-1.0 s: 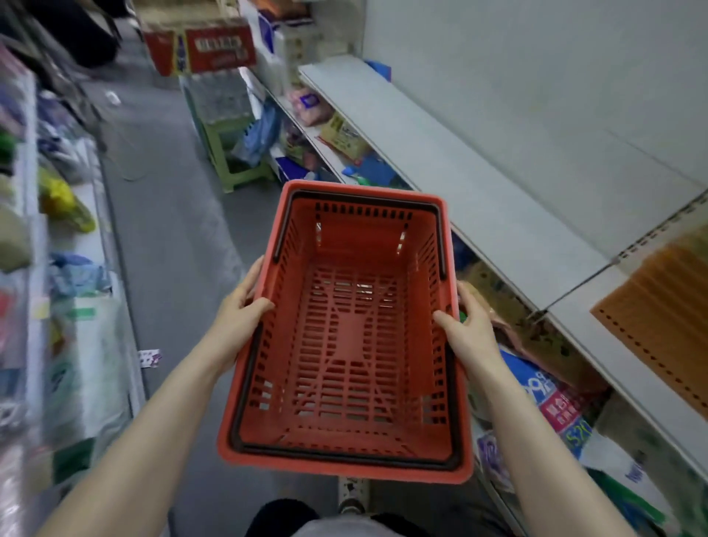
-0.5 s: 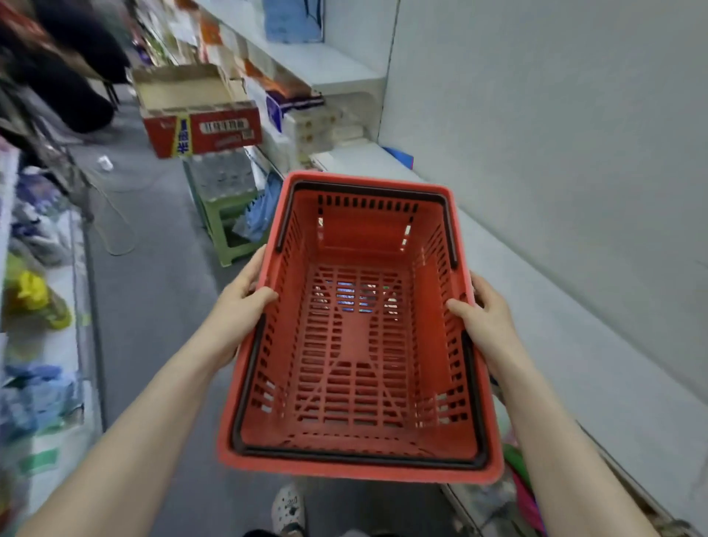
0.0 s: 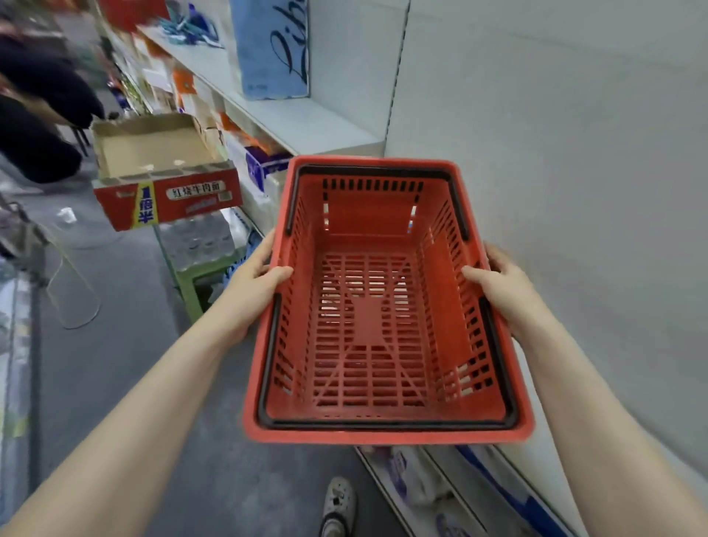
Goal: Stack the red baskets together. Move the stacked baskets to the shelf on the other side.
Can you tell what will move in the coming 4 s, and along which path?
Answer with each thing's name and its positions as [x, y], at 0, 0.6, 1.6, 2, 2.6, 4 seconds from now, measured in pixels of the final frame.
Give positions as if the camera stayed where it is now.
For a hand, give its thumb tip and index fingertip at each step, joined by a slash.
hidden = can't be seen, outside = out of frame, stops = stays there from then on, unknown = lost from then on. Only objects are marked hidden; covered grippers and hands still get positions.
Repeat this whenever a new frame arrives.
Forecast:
stack of red shopping baskets: [374, 308] [402, 224] [343, 191] [367, 185] [361, 179] hidden
left hand: [289, 268]/[284, 218] [342, 183]/[337, 155] [332, 193]/[338, 182] [362, 194]/[367, 189] [376, 234]/[393, 221] outside
right hand: [465, 273]/[457, 248] [458, 200]/[448, 186] [353, 231]/[365, 215] [417, 253]/[435, 247] [447, 297]/[472, 282] unknown

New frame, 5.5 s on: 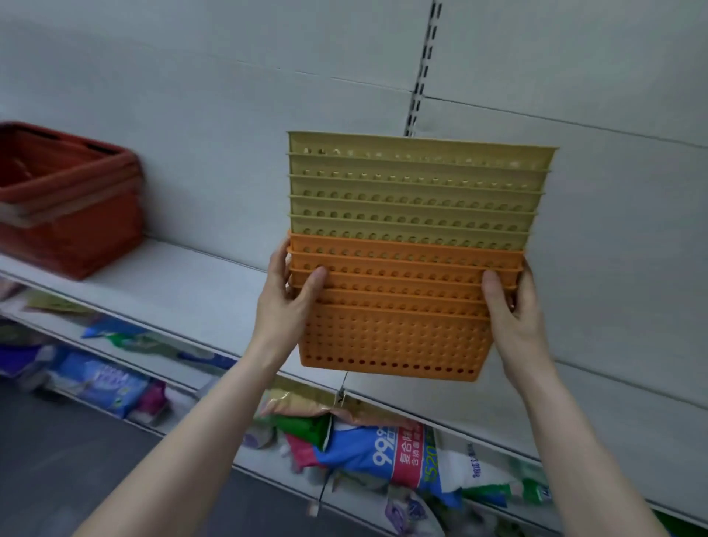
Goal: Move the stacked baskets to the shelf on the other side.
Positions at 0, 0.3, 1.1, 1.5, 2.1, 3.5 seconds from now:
stack of green and orange baskets: [407, 255] [326, 231] outside outside outside outside
left hand: [324, 268]/[299, 232] [190, 256]/[163, 220] outside outside outside outside
right hand: [489, 270]/[495, 249] [373, 247]/[392, 220] outside outside outside outside

